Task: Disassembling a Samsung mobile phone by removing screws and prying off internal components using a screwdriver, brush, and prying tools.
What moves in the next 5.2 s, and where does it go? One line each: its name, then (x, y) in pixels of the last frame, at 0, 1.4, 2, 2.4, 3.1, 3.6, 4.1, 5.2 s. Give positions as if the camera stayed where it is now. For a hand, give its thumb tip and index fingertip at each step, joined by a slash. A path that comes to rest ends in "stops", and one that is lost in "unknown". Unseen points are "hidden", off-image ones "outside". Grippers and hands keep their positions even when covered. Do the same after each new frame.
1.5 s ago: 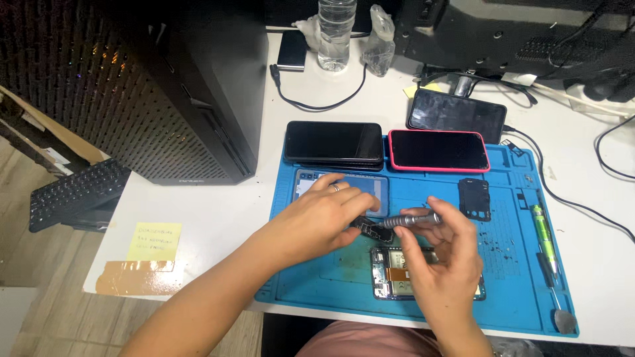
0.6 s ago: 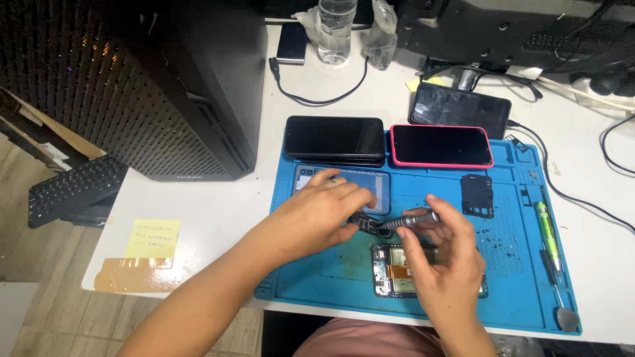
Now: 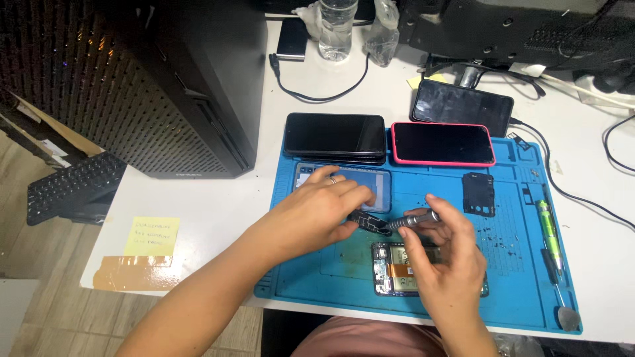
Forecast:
silver precision screwdriver: (409, 221) (552, 269) (540, 275) (541, 270) (547, 259) (553, 260) (550, 261) (558, 264)
narrow black speaker module: (370, 223) (388, 208) (418, 199) (412, 210) (407, 206) stops
left hand: (350, 226)/(364, 205) (367, 203)/(378, 198) (408, 217)/(418, 221) (410, 231)/(422, 193) (401, 269)/(402, 235) (411, 307)/(422, 245) (392, 304)/(401, 236) (259, 284)/(266, 311)
right hand: (403, 232)/(430, 198) (529, 264)/(608, 272) (520, 274)/(592, 274) (521, 271)/(587, 263) (546, 264)/(609, 247) (549, 268)/(610, 247) (542, 265)/(608, 246) (565, 270)/(616, 247)

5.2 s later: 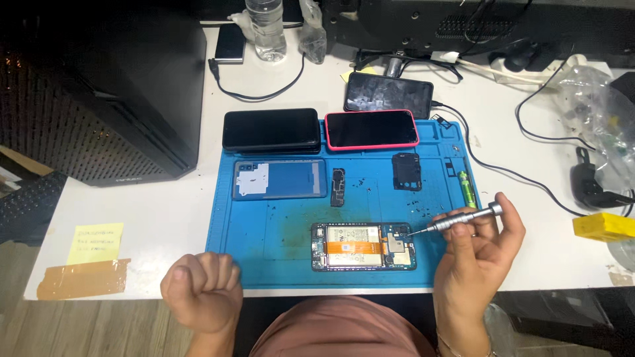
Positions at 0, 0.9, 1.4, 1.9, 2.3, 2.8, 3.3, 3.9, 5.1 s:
silver precision screwdriver: (458, 219) (463, 222) (473, 223) (477, 223) (478, 225) (476, 224) (471, 223) (427, 248) (465, 219)
black motherboard cover plate: (407, 172) (407, 172) (415, 172) (409, 243) (401, 243) stops
left hand: (183, 267)/(196, 294) (403, 178)/(393, 156) (411, 174)/(403, 166) (408, 261)/(405, 263) (407, 270)/(410, 256) (407, 265)/(407, 222) (407, 268)/(405, 225) (403, 274)/(400, 224) (402, 268)/(404, 226)
right hand: (461, 223)/(501, 198) (463, 228)/(503, 201) (477, 229)/(511, 201) (482, 228)/(514, 200) (483, 230)/(516, 202) (481, 229)/(514, 201) (475, 228)/(509, 200) (410, 261)/(413, 223) (476, 232)/(447, 195)

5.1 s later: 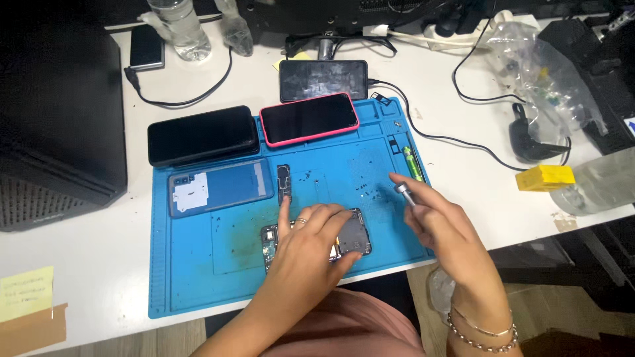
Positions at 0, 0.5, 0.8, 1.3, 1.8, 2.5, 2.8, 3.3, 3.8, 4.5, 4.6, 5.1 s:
silver precision screwdriver: (409, 197) (415, 179) (413, 172) (434, 164) (359, 157) (333, 158) (342, 155) (402, 180) (414, 221) (412, 230) (411, 231) (407, 239)
left hand: (357, 256)/(353, 214) (357, 257)/(353, 213) (358, 261)/(354, 210) (357, 255)/(353, 207) (362, 254)/(349, 210) (357, 260)/(346, 209) (359, 257)/(343, 223) (358, 248)/(341, 221) (357, 252)/(358, 214) stops
right hand: (420, 208)/(390, 175) (405, 187)/(432, 145) (401, 182)/(443, 139) (420, 165)/(437, 146) (353, 163)/(356, 153) (324, 167)/(327, 158) (332, 162)/(337, 152) (397, 180)/(420, 153) (413, 225)/(436, 183) (410, 236)/(432, 195) (409, 237)/(431, 195) (402, 252)/(433, 203)

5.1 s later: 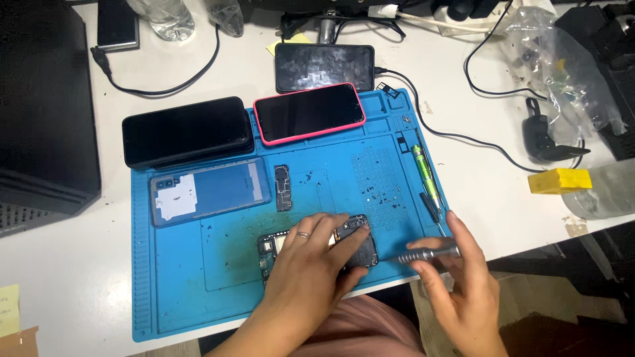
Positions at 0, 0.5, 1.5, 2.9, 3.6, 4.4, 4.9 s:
silver precision screwdriver: (423, 255) (410, 248) (405, 255) (406, 265) (411, 258) stops
right hand: (417, 268)/(452, 216) (390, 258)/(418, 210) (407, 265)/(424, 225) (406, 276)/(427, 245) (396, 268)/(437, 232) (389, 261)/(431, 228) (388, 265)/(437, 232)

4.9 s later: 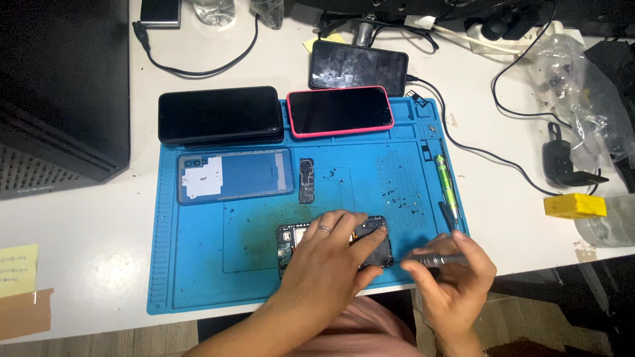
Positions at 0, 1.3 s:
silver precision screwdriver: (433, 260) (472, 202)
right hand: (406, 266)/(461, 239) (450, 207)/(529, 162)

